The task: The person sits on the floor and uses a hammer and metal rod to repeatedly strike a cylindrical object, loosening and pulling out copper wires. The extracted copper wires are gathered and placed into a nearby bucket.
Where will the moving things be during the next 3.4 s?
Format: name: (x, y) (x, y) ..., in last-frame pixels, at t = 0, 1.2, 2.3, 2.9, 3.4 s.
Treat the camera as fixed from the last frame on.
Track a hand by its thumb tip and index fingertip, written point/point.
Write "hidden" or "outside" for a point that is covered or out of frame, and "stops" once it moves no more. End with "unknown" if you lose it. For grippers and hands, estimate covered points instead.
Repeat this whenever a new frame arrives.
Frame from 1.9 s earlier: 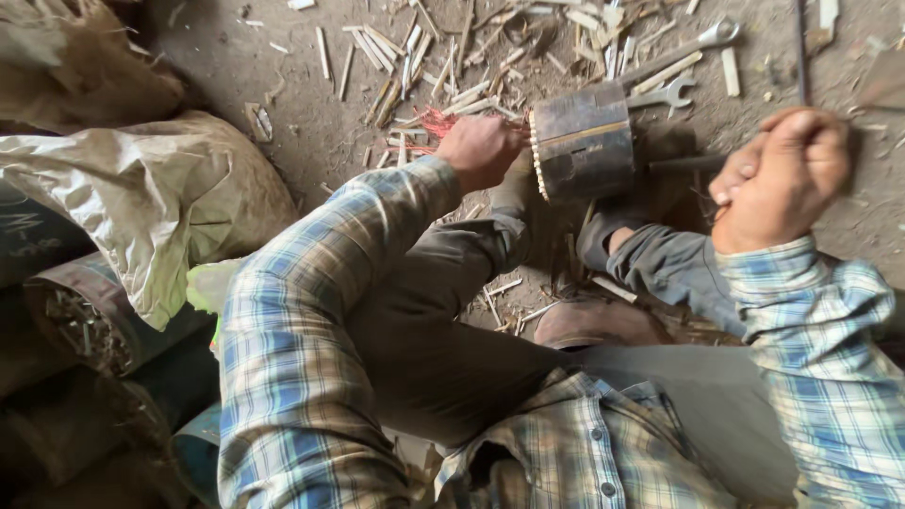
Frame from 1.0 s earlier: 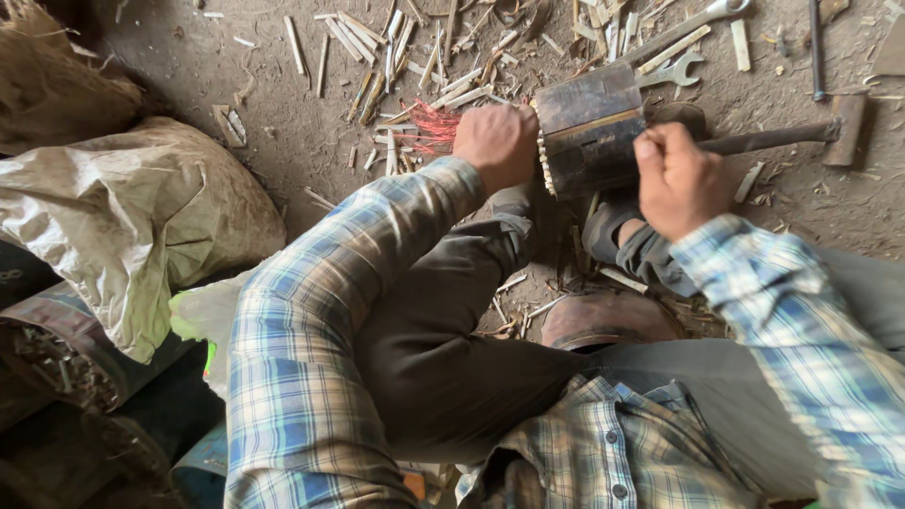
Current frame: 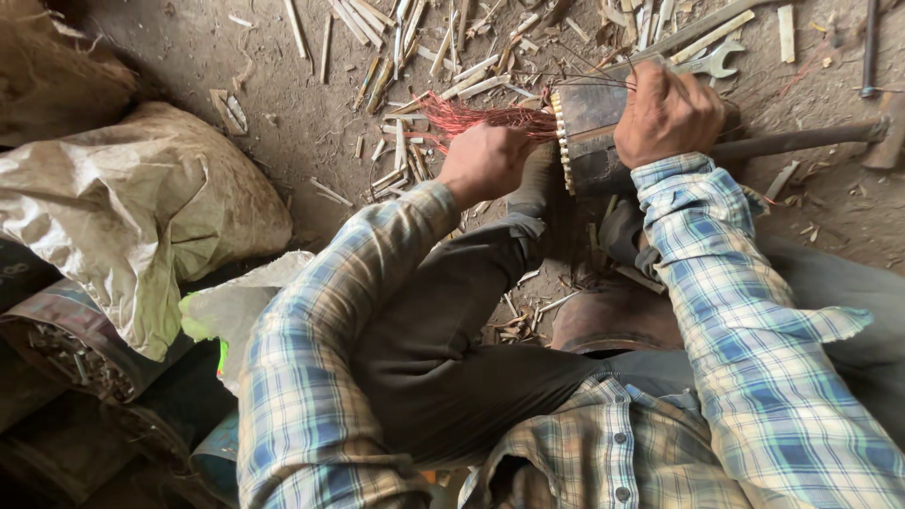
cylindrical metal motor stator with copper windings: (605, 134) (590, 171) (607, 134) stops
bunch of loose copper wire strands: (628, 82) (630, 54) (609, 87) (608, 83) (602, 82)
left hand: (536, 140)/(520, 153) (620, 62)/(607, 44) (542, 166)/(529, 158) (546, 154)/(535, 143) (542, 149)/(526, 156)
right hand: (650, 72)/(644, 81) (661, 46)/(636, 45) (616, 65)/(616, 73) stops

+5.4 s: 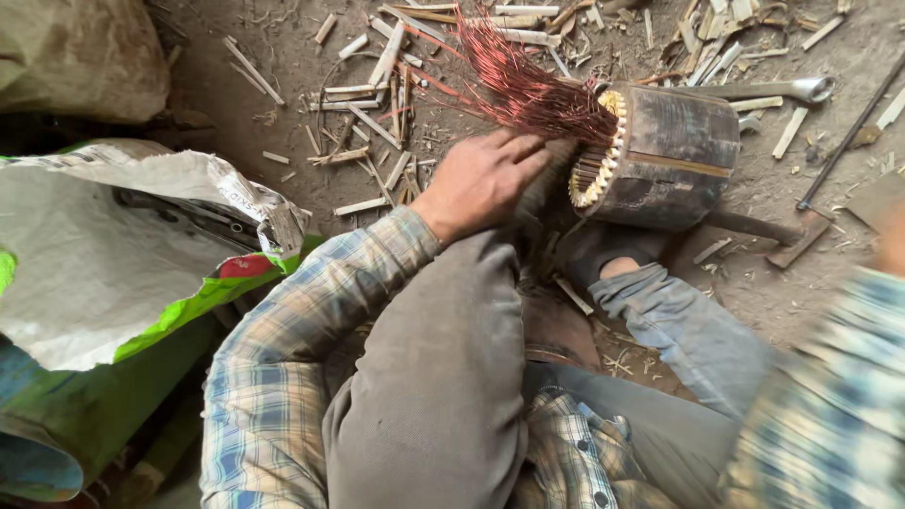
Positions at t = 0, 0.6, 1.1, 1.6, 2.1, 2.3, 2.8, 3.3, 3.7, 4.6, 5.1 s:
cylindrical metal motor stator with copper windings: (660, 156) (649, 155) (652, 156) (650, 154) (651, 154) (648, 155) (638, 148) (669, 157) (669, 157) (669, 157) (648, 151)
bunch of loose copper wire strands: hidden (716, 101) (712, 103) (707, 102) (708, 103) (711, 102) (702, 95) (904, 168) (803, 167) (725, 124) (693, 107)
left hand: (536, 173)/(549, 148) (558, 144)/(581, 114) (568, 144)/(564, 125) (592, 161)/(564, 144) (575, 147)/(554, 153) (569, 141)/(560, 137) (377, 134)/(352, 146) (410, 106)/(425, 112) (733, 206)/(758, 180) (595, 154)/(610, 129) (555, 144)/(576, 117)

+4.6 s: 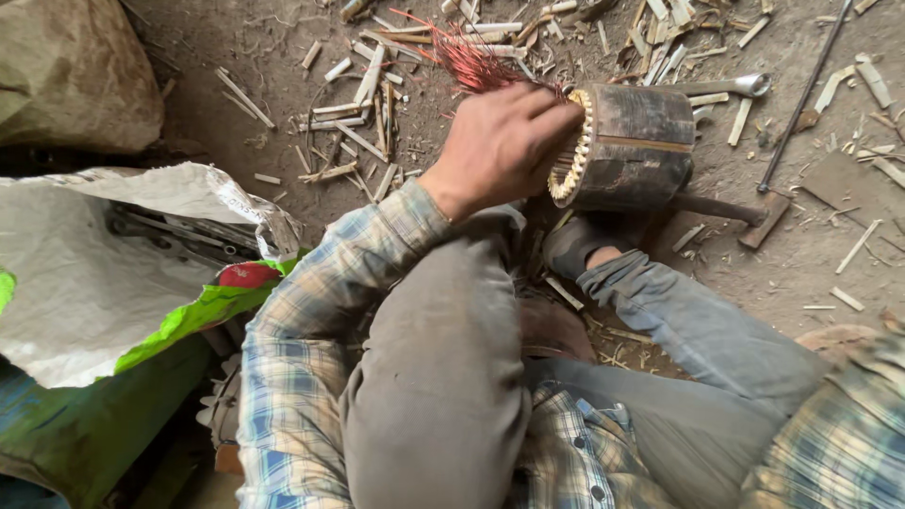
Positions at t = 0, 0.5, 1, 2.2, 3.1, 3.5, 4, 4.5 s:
cylindrical metal motor stator with copper windings: (628, 147) (616, 139) (617, 141) (609, 145) (617, 128) stops
bunch of loose copper wire strands: (683, 113) (653, 102) (648, 102) (650, 104) outside outside outside (774, 314)
left hand: (569, 142)/(580, 117) (532, 143)/(549, 116) (551, 163)/(559, 131) (505, 151)/(500, 143) (720, 333)/(678, 308) outside outside (805, 289)/(889, 312)

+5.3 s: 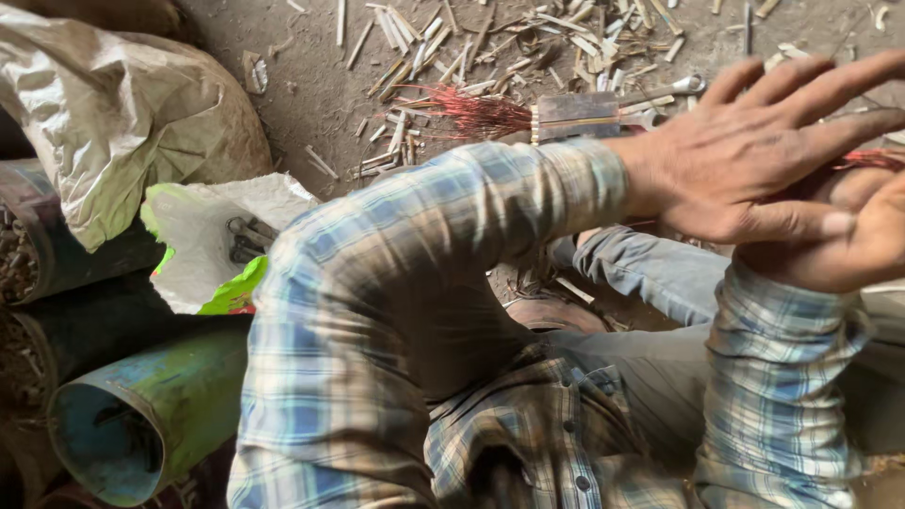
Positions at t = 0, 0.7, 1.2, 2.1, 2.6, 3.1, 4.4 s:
bunch of loose copper wire strands: (863, 158) (840, 175) (800, 145) (791, 128) (724, 216) (607, 163) outside
left hand: (800, 232)/(868, 126) (759, 233)/(742, 204) (750, 199)/(738, 191) (692, 202)/(653, 202) (640, 211)/(644, 201) (583, 151)/(547, 139) (703, 207)/(811, 52)
right hand: outside/(830, 177) outside (892, 163)/(867, 83) (807, 104)/(749, 133) (770, 250)/(904, 142) (628, 190)/(598, 202) outside

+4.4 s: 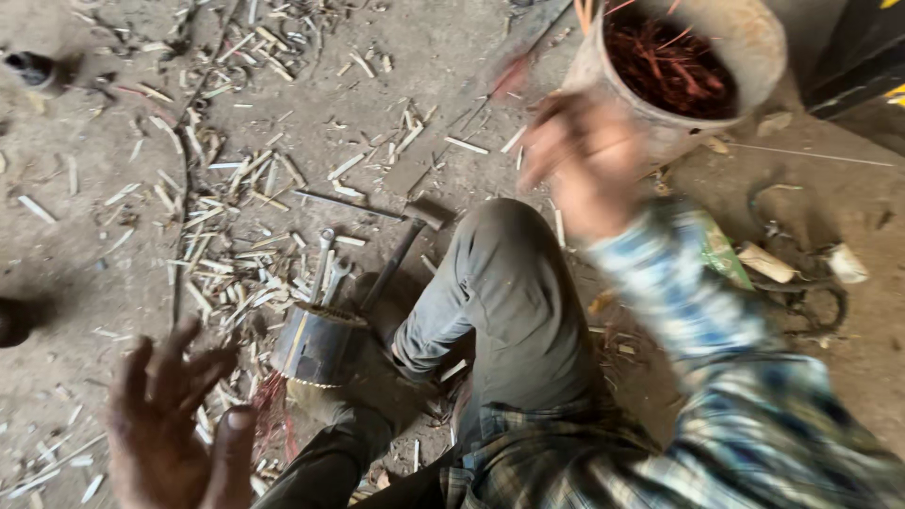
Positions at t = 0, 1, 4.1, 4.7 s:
cylindrical metal motor stator with copper windings: (320, 346) (320, 346) hidden (290, 359)
left hand: (248, 401)/(150, 343) (256, 398)/(259, 397) (285, 417)/(283, 417) outside
right hand: (553, 134)/(544, 123) (326, 290)/(296, 260) unknown

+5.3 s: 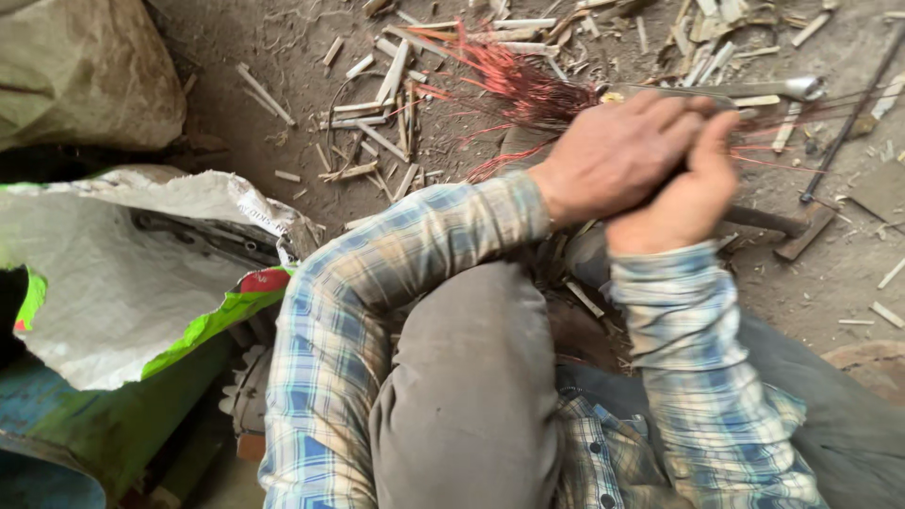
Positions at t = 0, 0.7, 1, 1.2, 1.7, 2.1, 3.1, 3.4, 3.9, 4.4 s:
cylindrical metal motor stator with copper windings: (658, 96) (644, 153) (645, 148) (639, 151) stops
second bunch of loose copper wire strands: (735, 124) (694, 100) (686, 103) (680, 97) (674, 101) (680, 103) (685, 102) (681, 110) (684, 105) (687, 102)
left hand: (681, 158)/(704, 117) (599, 158)/(595, 133) (592, 188)/(584, 165) (585, 177)/(588, 150) (551, 159)/(564, 131) (551, 152)/(560, 142) (542, 146)/(566, 121) (559, 139)/(559, 128) (574, 161)/(565, 142) (565, 149)/(562, 144)
right hand: (732, 110)/(698, 93) (691, 95)/(701, 88) (691, 106)/(698, 92) (690, 97)/(695, 87) (697, 120)/(718, 66) (692, 101)/(699, 87) (695, 101)/(701, 89) (696, 98)/(693, 107) (691, 98)/(696, 92) (691, 96)/(698, 87)

